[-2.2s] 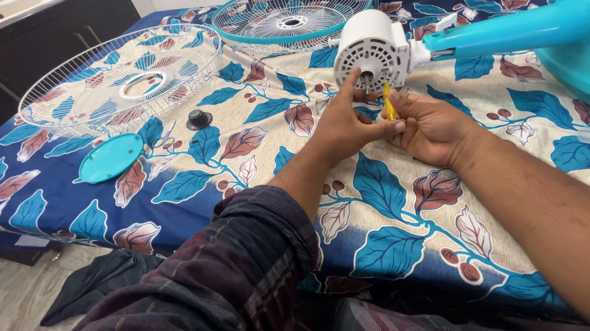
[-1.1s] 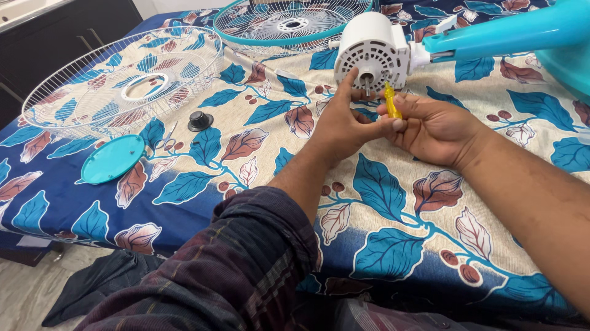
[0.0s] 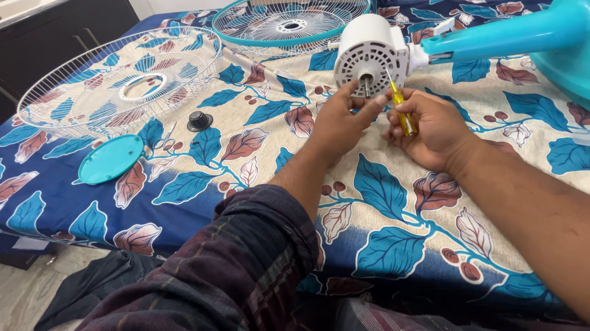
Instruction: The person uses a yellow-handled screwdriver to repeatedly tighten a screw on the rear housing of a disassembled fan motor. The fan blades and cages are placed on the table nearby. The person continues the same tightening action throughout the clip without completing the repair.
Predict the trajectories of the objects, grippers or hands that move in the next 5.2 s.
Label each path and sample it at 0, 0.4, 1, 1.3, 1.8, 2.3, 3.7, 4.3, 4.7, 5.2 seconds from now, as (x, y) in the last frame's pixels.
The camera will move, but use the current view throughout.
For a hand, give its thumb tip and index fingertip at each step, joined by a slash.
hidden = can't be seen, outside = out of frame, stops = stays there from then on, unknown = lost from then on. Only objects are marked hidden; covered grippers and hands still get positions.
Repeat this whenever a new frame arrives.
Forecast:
yellow-handled screwdriver: (398, 99) (410, 92) (415, 89) (416, 84) (426, 74) (422, 70) (421, 70) (390, 115) (388, 114) (383, 115)
left hand: (384, 101)/(357, 82) (377, 96)/(373, 101) (378, 96)/(379, 103) (377, 92)/(379, 103) (375, 94)/(378, 103) (374, 94)/(378, 104) (375, 93)/(378, 103) (386, 98)/(366, 91) (402, 139)/(378, 78) (398, 142)/(382, 83)
right hand: (401, 104)/(387, 96) (408, 100)/(413, 91) (410, 96)/(410, 81) (410, 91)/(409, 75) (410, 80)/(423, 74) (421, 75)/(423, 69) (416, 80)/(424, 77) (386, 92)/(382, 107) (392, 91)/(380, 102) (387, 92)/(373, 102)

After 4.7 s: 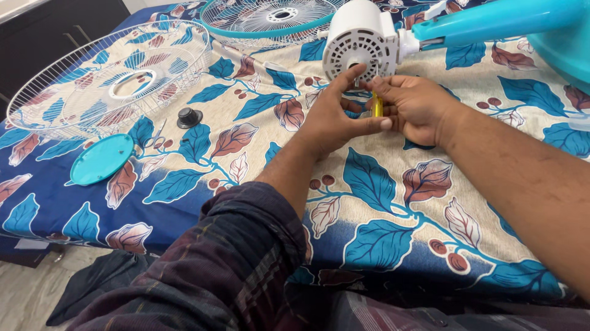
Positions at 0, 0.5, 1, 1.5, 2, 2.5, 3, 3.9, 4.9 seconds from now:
left hand: (389, 127)/(364, 64) (385, 130)/(369, 70) (385, 137)/(369, 68) (390, 132)/(371, 74) (387, 130)/(369, 69) (386, 129)/(365, 69) (385, 131)/(362, 69) stops
right hand: (379, 78)/(369, 89) (374, 79)/(362, 90) (372, 74)/(360, 89) (379, 86)/(364, 94) (377, 87)/(360, 94) (371, 88)/(360, 98) (372, 86)/(364, 96) (392, 80)/(373, 92) (383, 82)/(368, 90)

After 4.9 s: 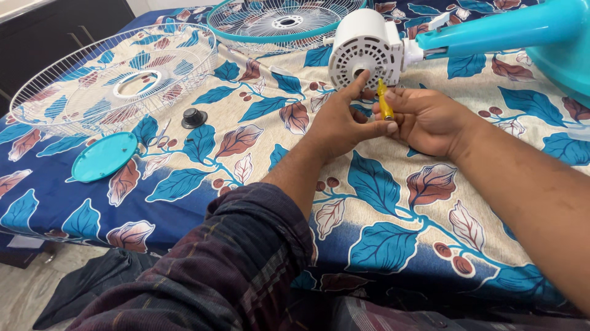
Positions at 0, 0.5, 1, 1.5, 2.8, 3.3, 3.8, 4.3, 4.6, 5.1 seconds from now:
yellow-handled screwdriver: (383, 96) (381, 95) (378, 95) (383, 97) (408, 66) (413, 63) (413, 57) (406, 70) (395, 86) (400, 106)
left hand: (392, 131)/(365, 72) (393, 128)/(364, 72) (394, 127)/(366, 66) (395, 126)/(354, 67) (368, 88)/(359, 94) (369, 86)/(360, 92) (369, 85)/(361, 92) (367, 87)/(360, 95) (368, 88)/(361, 108) (414, 114)/(384, 100)
right hand: (390, 86)/(374, 95) (387, 83)/(371, 92) (388, 95)/(371, 92) (387, 102)/(372, 92) (407, 76)/(401, 59) (409, 69)/(406, 60) (410, 66)/(411, 55) (405, 75)/(405, 70) (392, 85)/(387, 96) (391, 92)/(391, 99)

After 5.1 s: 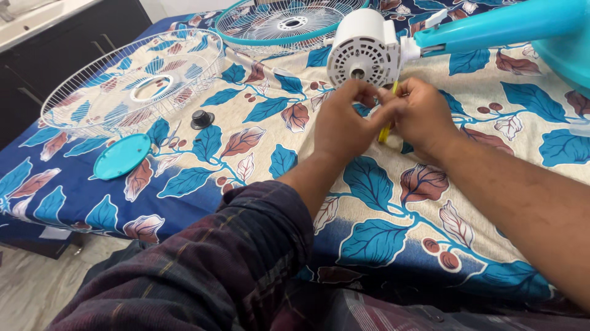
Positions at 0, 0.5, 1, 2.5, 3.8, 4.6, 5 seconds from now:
yellow-handled screwdriver: (391, 103) (386, 101) (316, 91) (320, 99) (330, 100) (327, 95) (332, 94)
left hand: (400, 110)/(373, 98) (385, 126)/(372, 89) (322, 103)/(310, 93) (324, 102)/(315, 95) (335, 115)/(323, 97) (337, 112)/(304, 76) (337, 112)/(316, 82)
right hand: (380, 89)/(383, 96) (397, 76)/(389, 104) (361, 120)/(368, 128) (329, 83)/(309, 87) (337, 84)/(318, 86) (337, 95)/(319, 96) (336, 94)/(333, 96)

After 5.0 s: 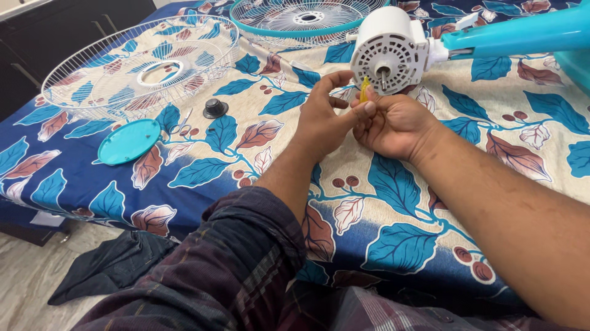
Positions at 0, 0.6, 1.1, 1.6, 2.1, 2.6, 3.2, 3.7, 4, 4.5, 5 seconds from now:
yellow-handled screwdriver: (365, 89) (363, 90) (362, 88) (364, 89) (365, 95) (358, 84) (363, 87) (374, 87) (357, 74) (357, 81) (359, 82)
left hand: (372, 108)/(348, 76) (369, 107)/(349, 79) (365, 104)/(347, 79) (371, 110)/(359, 89) (377, 120)/(361, 106) (360, 91)/(357, 98) (361, 95)/(368, 101) (375, 79)/(384, 85) (363, 79)/(336, 79) (355, 76)/(362, 84) (369, 85)/(360, 102)
right hand: (368, 89)/(365, 92) (359, 81)/(358, 89) (366, 87)/(355, 93) (368, 79)/(360, 90) (389, 68)/(378, 95) (380, 78)/(382, 97) (380, 78)/(379, 97) (381, 75)/(382, 93) (379, 78)/(383, 99) stops

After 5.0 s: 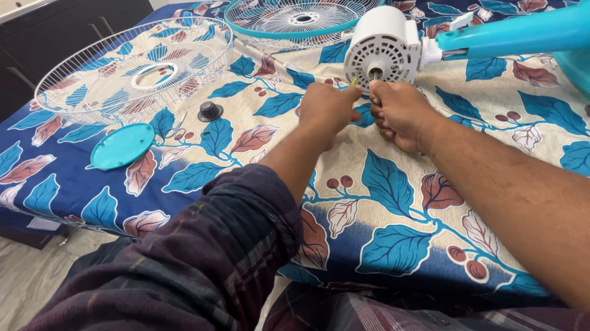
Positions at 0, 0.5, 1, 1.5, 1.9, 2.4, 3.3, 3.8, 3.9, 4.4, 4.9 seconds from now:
yellow-handled screwdriver: (353, 85) (354, 88) (354, 94) (357, 92) (364, 96) (354, 96) (361, 95) stops
left hand: (363, 88)/(354, 105) (351, 85)/(363, 86) (349, 83)/(364, 97) (348, 89)/(347, 104) (371, 122)/(363, 102) (356, 121)/(346, 108) (360, 117)/(349, 107) (361, 118)/(349, 96) (361, 119)/(347, 96) (361, 122)/(349, 91) (362, 121)/(353, 98)
right hand: (372, 83)/(378, 103) (375, 81)/(380, 101) (368, 90)/(371, 111) (356, 101)/(346, 107) (359, 89)/(352, 100) (358, 107)/(342, 107) (371, 98)/(357, 106) (372, 99)/(357, 105) (367, 95)/(353, 101) (362, 93)/(354, 100) (374, 98)/(358, 105)

